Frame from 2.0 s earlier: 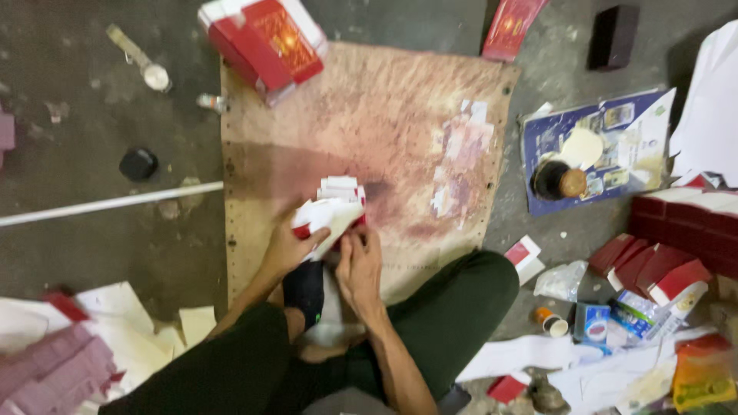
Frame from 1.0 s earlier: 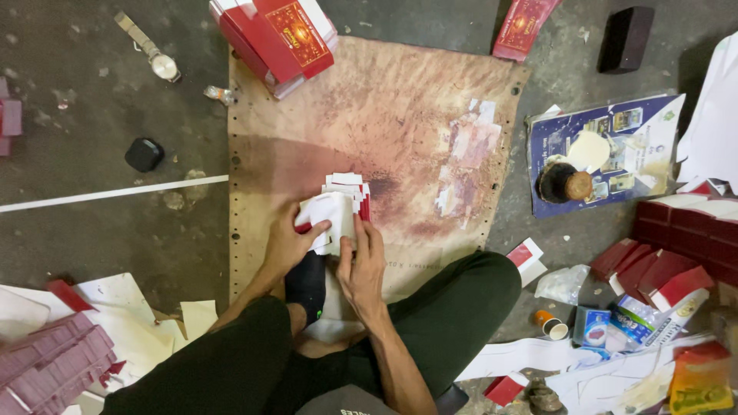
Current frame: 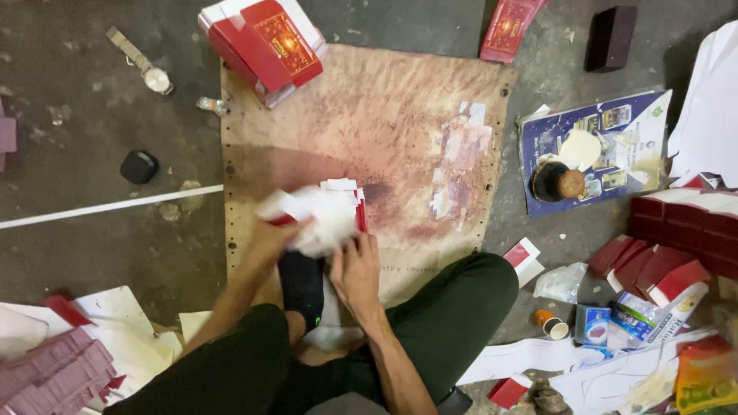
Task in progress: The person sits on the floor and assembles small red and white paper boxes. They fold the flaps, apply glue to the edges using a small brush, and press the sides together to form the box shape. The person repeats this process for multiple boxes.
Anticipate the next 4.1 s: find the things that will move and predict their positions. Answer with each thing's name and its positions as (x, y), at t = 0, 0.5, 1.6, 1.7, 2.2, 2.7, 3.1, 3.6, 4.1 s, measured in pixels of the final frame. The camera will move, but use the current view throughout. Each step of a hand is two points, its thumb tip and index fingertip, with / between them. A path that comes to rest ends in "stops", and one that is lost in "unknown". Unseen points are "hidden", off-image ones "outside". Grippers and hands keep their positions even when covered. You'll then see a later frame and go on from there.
stack of folded red paper boxes: (348, 203) (347, 212) (343, 213) (346, 201) (343, 204) (342, 214) (339, 211) (337, 214) (334, 209)
small bunch of red and white box blanks: (309, 219) (307, 208) (293, 209) (321, 222) (338, 230) hidden hidden hidden hidden
left hand: (312, 218)/(304, 202) (313, 219)/(301, 211) (321, 216)/(312, 208) (329, 226)/(326, 214) (334, 232)/(323, 208) (331, 229)/(336, 207) (338, 248)/(339, 210) (338, 246)/(339, 205) (328, 220)/(324, 178)
right hand: (335, 249)/(342, 236) (335, 245)/(343, 229) (334, 246)/(342, 233) (339, 245)/(346, 233) (351, 238)/(362, 225) (348, 245)/(346, 218) (342, 216)/(343, 198) (348, 197)/(374, 170) (344, 230)/(360, 201)

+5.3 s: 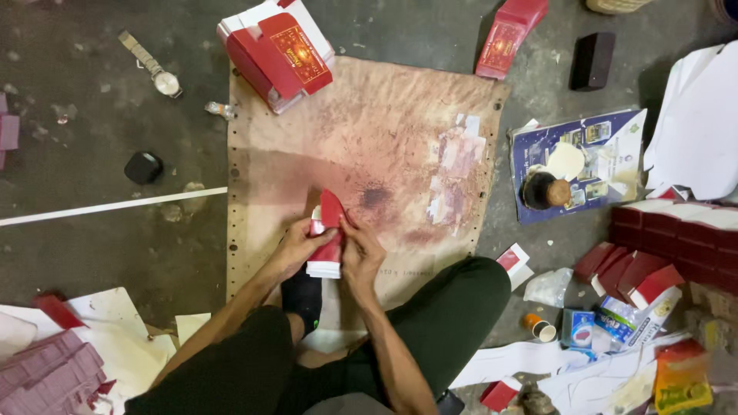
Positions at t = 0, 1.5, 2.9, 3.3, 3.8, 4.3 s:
stack of folded red paper boxes: (326, 235) (345, 206) (323, 210) (325, 209) (321, 212) (328, 217)
left hand: (338, 233)/(339, 227) (337, 232)/(345, 200) (327, 228)/(314, 189) (320, 231)/(319, 190) (323, 222)/(306, 184) (316, 212)/(318, 197)
right hand: (360, 223)/(362, 210) (337, 244)/(370, 207) (334, 228)/(352, 190) (323, 241)/(329, 201) (328, 230)/(366, 199) (328, 234)/(358, 196)

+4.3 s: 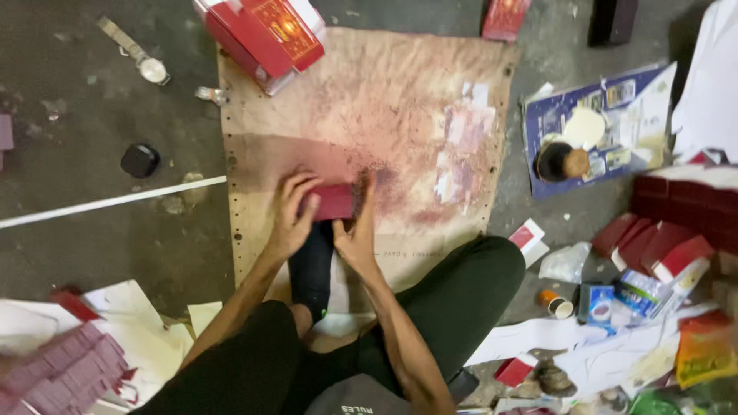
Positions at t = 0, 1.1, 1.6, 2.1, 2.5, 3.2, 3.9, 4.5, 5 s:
stack of folded red paper boxes: (330, 202) (326, 214) (348, 205) (345, 189) (352, 194) (373, 200) (371, 194) (420, 104) hidden
left hand: (317, 197)/(318, 181) (321, 209)/(323, 198) (337, 208)/(331, 181) (346, 179)/(339, 163) (350, 179)/(338, 170) (352, 219)/(353, 188) (371, 191)/(376, 188) (410, 102)/(411, 75) unknown
right hand: (331, 219)/(360, 179) (338, 220)/(341, 192) (359, 201)/(367, 181) (400, 150)/(381, 158) (413, 155)/(421, 129) (380, 192)/(371, 193) (389, 180)/(401, 155) (488, 168)/(519, 150) (429, 168)/(475, 142)

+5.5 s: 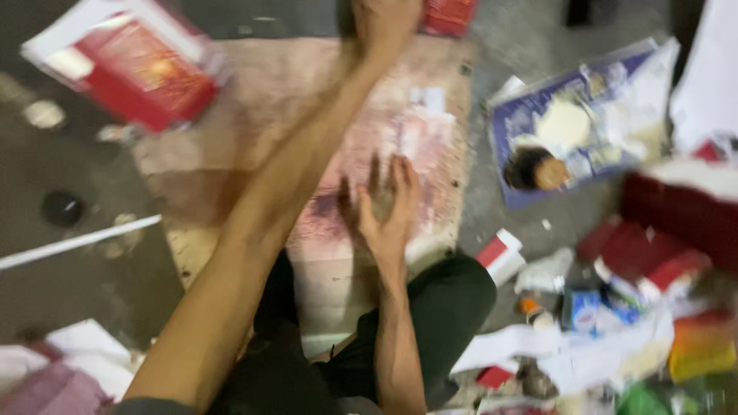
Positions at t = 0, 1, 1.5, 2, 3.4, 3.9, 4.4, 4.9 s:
bundle of red and white box blanks: hidden (137, 46) (151, 42) (142, 46) (306, 217) (300, 220) stops
left hand: (408, 22)/outside (91, 46)/(34, 19) (139, 62)/(98, 41) (129, 57)/(86, 29) (293, 224)/(288, 203) (291, 223)/(290, 207) (288, 224)/(266, 202) (304, 238)/(306, 225)
right hand: (363, 189)/(395, 160) (198, 71)/(226, 33) (170, 99)/(199, 80) (147, 104)/(162, 71) (305, 215)/(332, 186) (308, 220)/(324, 193) (301, 220)/(309, 205) (319, 239)/(321, 230)

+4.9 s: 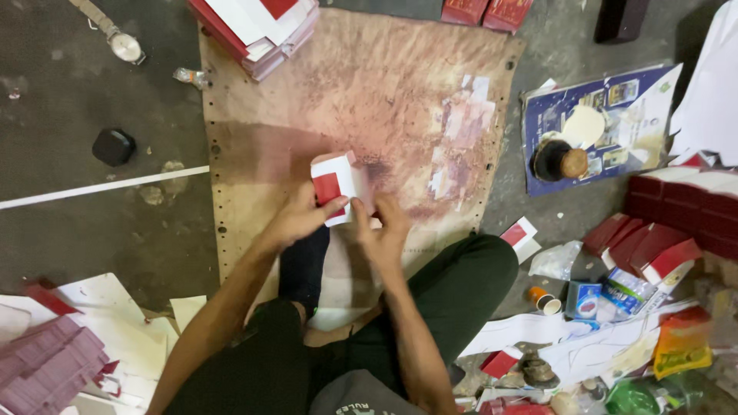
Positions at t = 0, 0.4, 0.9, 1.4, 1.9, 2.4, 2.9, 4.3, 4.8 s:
bundle of red and white box blanks: (339, 188) (343, 184) (358, 187) (357, 191) (379, 190) (402, 188) (406, 178) (389, 171) (396, 178)
left hand: (344, 204)/(343, 194) (345, 199)/(345, 183) (347, 200)/(342, 190) (341, 200)/(331, 193) (364, 201)/(360, 186) (386, 195)/(388, 178) (392, 199)/(370, 157) (360, 211)/(384, 201) (382, 210)/(386, 197)
right hand: (361, 204)/(363, 196) (370, 195)/(370, 193) (364, 196)/(369, 193) (364, 198)/(369, 197) (384, 202)/(391, 201) (398, 199)/(438, 196) (401, 191)/(426, 179) (395, 184)/(433, 164) (534, 166)/(574, 157)

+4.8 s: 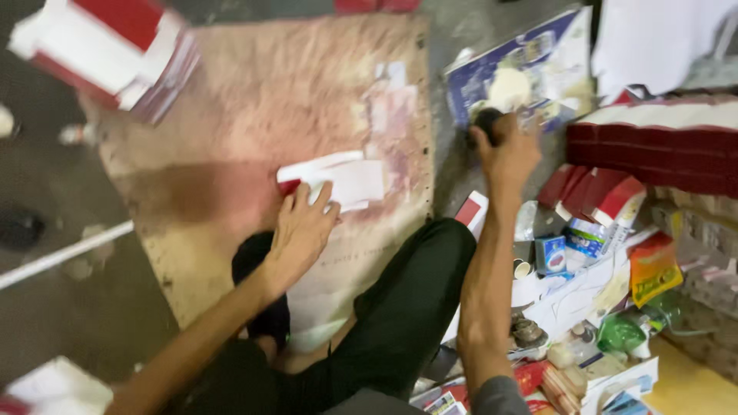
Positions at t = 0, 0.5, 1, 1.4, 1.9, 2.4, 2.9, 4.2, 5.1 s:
round black tool with wooden knob: (491, 127) (505, 114) (358, 178) (339, 185) (386, 176) (367, 195) (344, 204) (382, 174) (362, 195)
left hand: (328, 217)/(329, 203) (333, 214)/(335, 206) (329, 212)/(315, 164) (321, 210)/(312, 156) (329, 215)/(311, 161) (318, 211)/(310, 158) (312, 211)/(305, 163) (320, 211)/(337, 193) (320, 218)/(305, 159)
right hand: (469, 137)/(503, 120) (499, 110)/(521, 98) (362, 183)/(383, 154) (335, 197)/(354, 168) (378, 182)/(392, 159) (362, 205)/(386, 181) (333, 191)/(349, 167) (376, 183)/(393, 163) (346, 193)/(375, 177)

